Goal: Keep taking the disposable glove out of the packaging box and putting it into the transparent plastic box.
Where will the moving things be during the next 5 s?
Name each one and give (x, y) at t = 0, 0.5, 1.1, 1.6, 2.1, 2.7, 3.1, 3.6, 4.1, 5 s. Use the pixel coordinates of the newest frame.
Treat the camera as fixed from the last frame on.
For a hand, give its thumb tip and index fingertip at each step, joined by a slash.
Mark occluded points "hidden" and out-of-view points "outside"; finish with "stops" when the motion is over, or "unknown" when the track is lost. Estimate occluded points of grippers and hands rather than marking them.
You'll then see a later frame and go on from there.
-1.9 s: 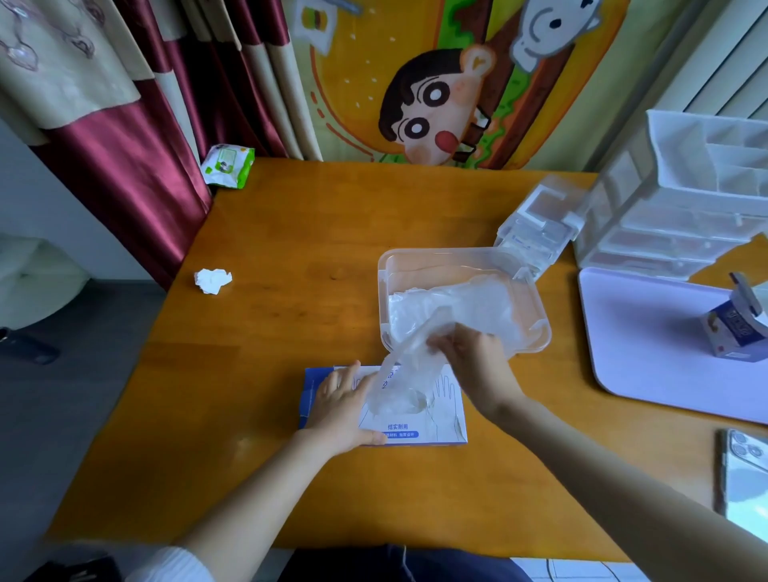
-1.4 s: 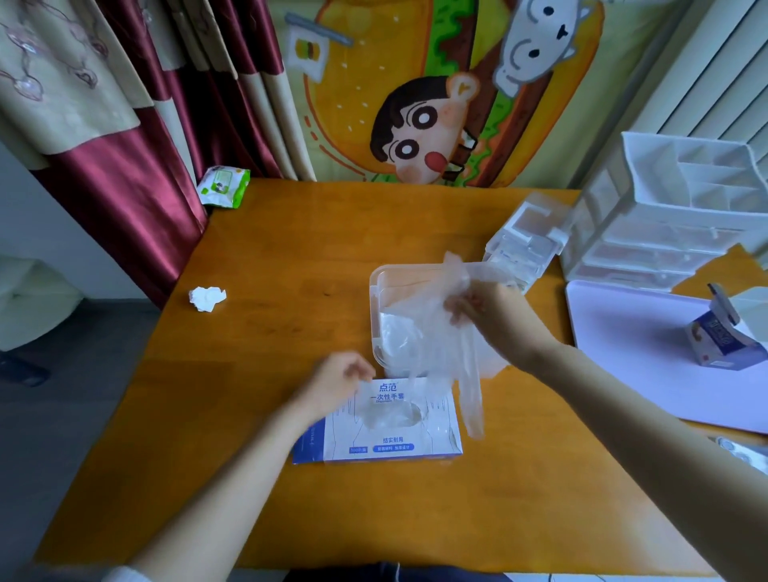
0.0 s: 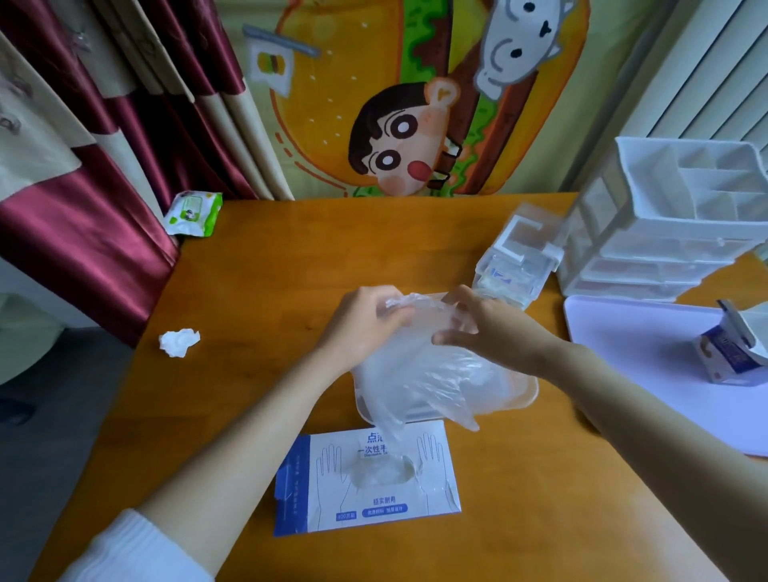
clear disposable glove: (416, 358) (430, 292) (425, 365) (430, 369) (432, 365) (432, 365) (432, 365) hidden hidden hidden
clear disposable glove: hidden hidden hidden hidden hidden hidden (374, 465) (432, 369) (436, 434) (425, 396)
left hand: (414, 308)/(407, 323) (378, 313)/(423, 278) (383, 350)/(418, 350) (396, 395)/(414, 348) (403, 358)/(410, 338) (351, 459)/(353, 427) (371, 491)/(353, 427) (368, 494)/(358, 430) (404, 408)/(411, 337) (414, 366)/(395, 376)
right hand: (431, 335)/(440, 316) (478, 318)/(466, 320) (431, 360)/(429, 350) (456, 393)/(445, 330) (447, 343)/(437, 316) (378, 462)/(376, 437) (393, 464)/(391, 458) (464, 327)/(455, 339) (420, 371)/(421, 387) (433, 373)/(432, 367)

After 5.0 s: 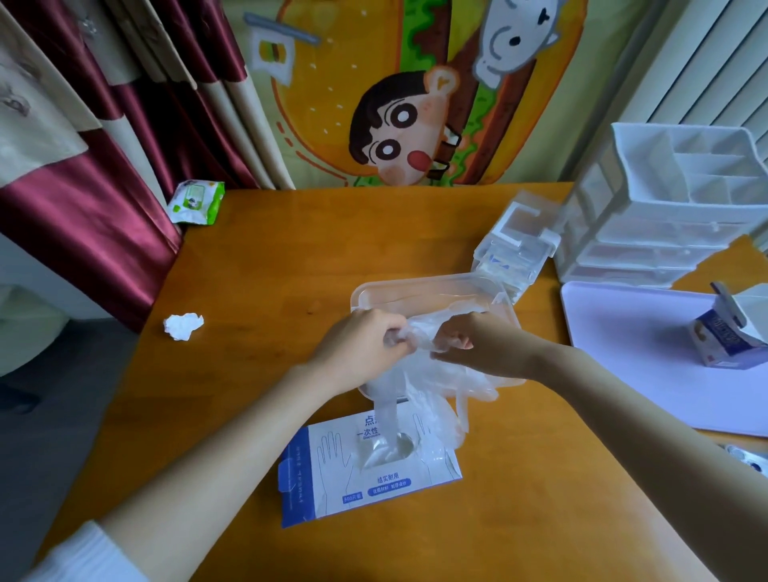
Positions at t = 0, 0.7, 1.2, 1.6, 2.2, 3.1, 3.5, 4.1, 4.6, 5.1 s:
clear disposable glove: (422, 372) (434, 236) (424, 341) (421, 342) (428, 350) (431, 347) (431, 347) hidden hidden hidden
left hand: (412, 342)/(393, 352) (391, 234)/(411, 208) (376, 355)/(408, 344) (390, 342)/(406, 327) (383, 366)/(406, 336) (339, 405)/(349, 386) (371, 486)/(368, 418) (377, 483)/(359, 405) (377, 484)/(361, 400) (377, 481)/(364, 398)
right hand: (430, 349)/(430, 344) (506, 241)/(486, 222) (476, 349)/(440, 337) (428, 348)/(416, 341) (451, 372)/(443, 318) (415, 459)/(390, 445) (380, 433)/(379, 431) (367, 436)/(360, 425) (394, 421)/(396, 422) (387, 423)/(367, 412)

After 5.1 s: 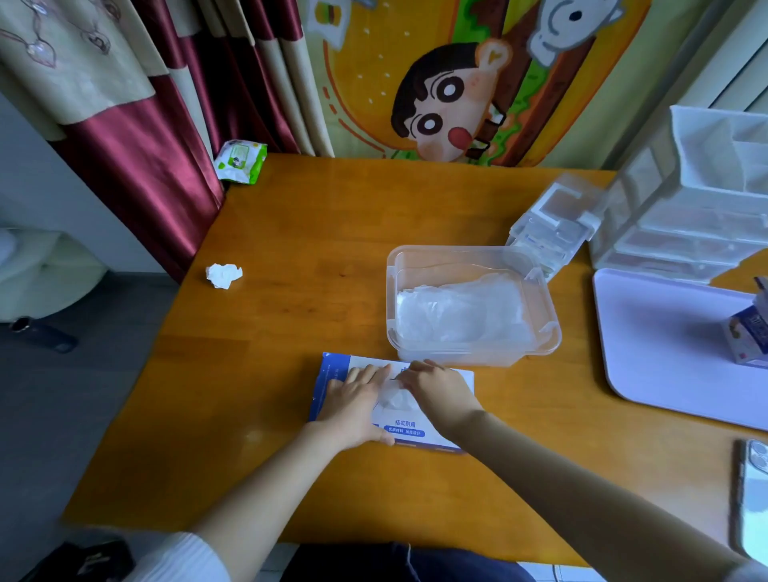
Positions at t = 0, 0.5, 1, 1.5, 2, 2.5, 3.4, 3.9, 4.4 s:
blue and white glove packaging box: (392, 402) (394, 402) (393, 404) (393, 410) (406, 398) (412, 398) (401, 401) stops
clear disposable glove: (397, 394) (423, 382) (416, 382) (422, 374) (445, 363) (446, 358) (471, 314) (466, 309) (474, 311)
left hand: (399, 432)/(392, 356) (400, 433)/(391, 358) (402, 421)/(392, 361) (400, 373)/(406, 372) (397, 397)/(392, 391) (404, 396)/(408, 386) (406, 418)/(412, 409) (445, 286)/(449, 272) (400, 271)/(409, 255)
right hand: (413, 379)/(394, 368) (462, 345)/(446, 330) (450, 367)/(450, 389) (449, 365)/(445, 377) (500, 331)/(487, 353) (474, 313)/(464, 328) (518, 238)/(517, 266) (479, 261)/(490, 247) (512, 275)/(508, 285)

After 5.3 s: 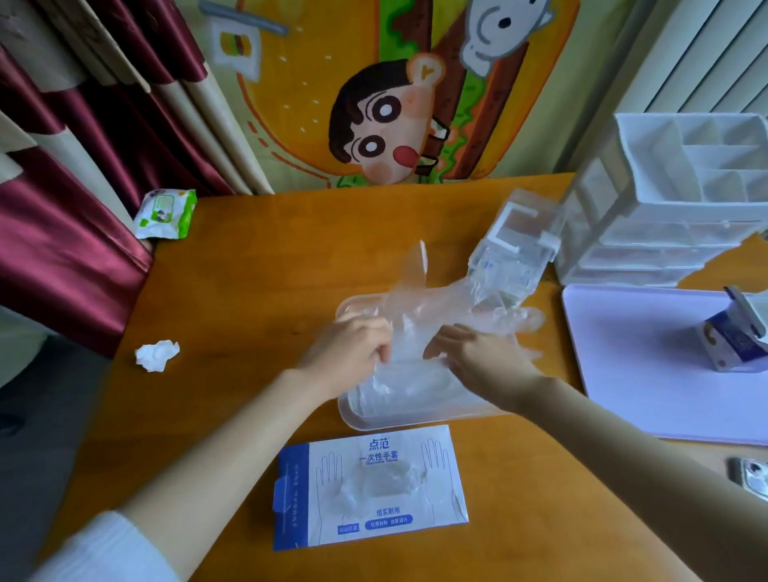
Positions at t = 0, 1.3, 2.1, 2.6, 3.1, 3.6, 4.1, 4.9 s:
blue and white glove packaging box: (370, 486) (370, 486) (364, 489) (366, 494) (363, 507) (363, 507) (369, 494) (376, 484)
clear disposable glove: (432, 314) (423, 365) (424, 367) hidden hidden hidden hidden hidden
clear disposable glove: hidden hidden (366, 482) (377, 489) (366, 493) (376, 463) (389, 472) (455, 434)
left hand: (377, 339)/(388, 353) (392, 364)/(395, 339) (378, 496)/(357, 443) (380, 502)/(362, 443) (370, 463)/(358, 463) (361, 443)/(348, 467) (373, 464)/(365, 442) (450, 423)/(396, 332)
right hand: (442, 351)/(420, 347) (435, 357)/(432, 322) (376, 470)/(381, 456) (401, 437)/(406, 438) (363, 497)/(366, 454) (398, 431)/(403, 438) (427, 421)/(415, 436) (417, 381)/(438, 411)

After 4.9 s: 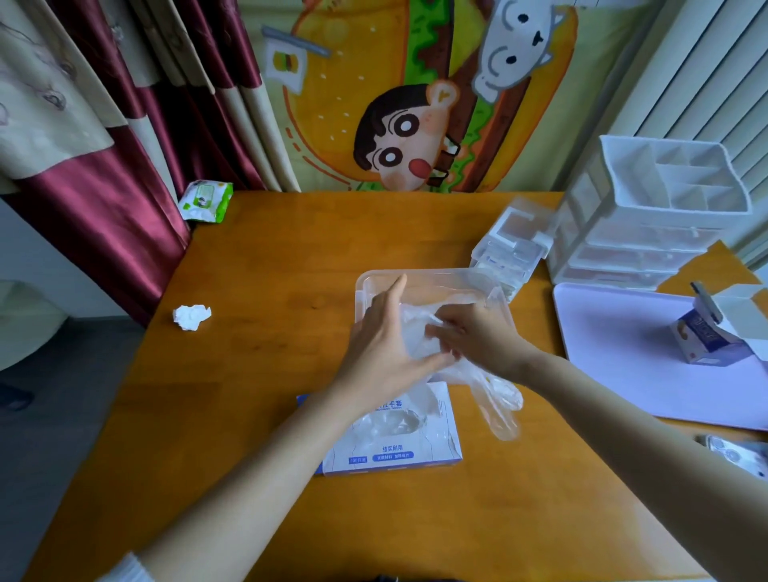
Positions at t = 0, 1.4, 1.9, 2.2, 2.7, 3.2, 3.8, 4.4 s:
clear disposable glove: (456, 360) (422, 327) (428, 333) (427, 337) (431, 329) (431, 329) (431, 329) hidden
clear disposable glove: hidden hidden hidden hidden hidden hidden (374, 415) (389, 405)
left hand: (452, 352)/(412, 282) (385, 339)/(391, 340) (392, 362)/(407, 333) (395, 363)/(411, 325) (428, 323)/(432, 293) (398, 439)/(395, 408) (376, 401)/(369, 407) (373, 442)/(360, 379)
right hand: (426, 325)/(443, 344) (430, 364)/(415, 339) (434, 362)/(428, 321) (451, 358)/(438, 310) (437, 316)/(429, 293) (418, 422)/(406, 412) (377, 420)/(389, 410) (422, 378)/(419, 389)

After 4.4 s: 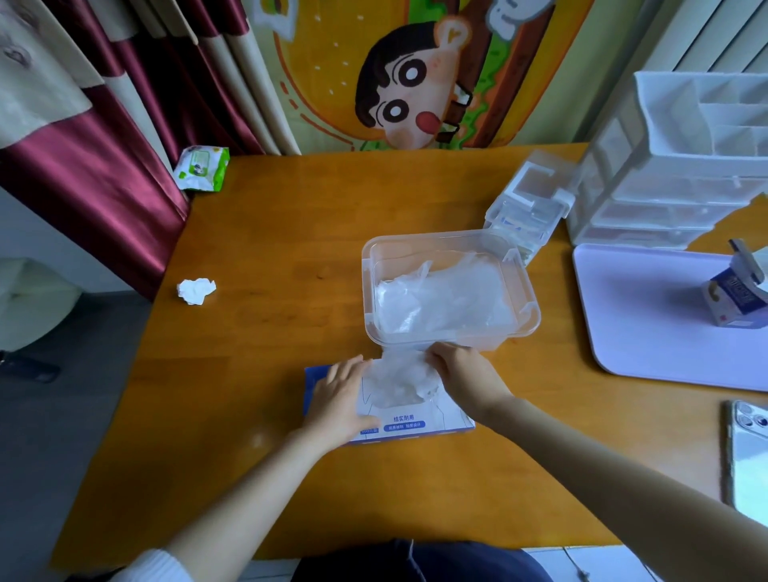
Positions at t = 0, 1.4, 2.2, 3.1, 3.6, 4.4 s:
clear disposable glove: (400, 377) (410, 380) (428, 337) (455, 280) (481, 171) (441, 291)
left hand: (384, 413)/(370, 351) (383, 416)/(384, 404) (442, 325)/(419, 270) (426, 259)/(404, 210) (426, 160)/(446, 131) (396, 321)/(397, 320)
right hand: (433, 349)/(430, 360) (433, 351)/(431, 363) (445, 267)/(438, 280) (481, 255)/(480, 264) (503, 156)/(501, 142) (433, 317)/(437, 319)

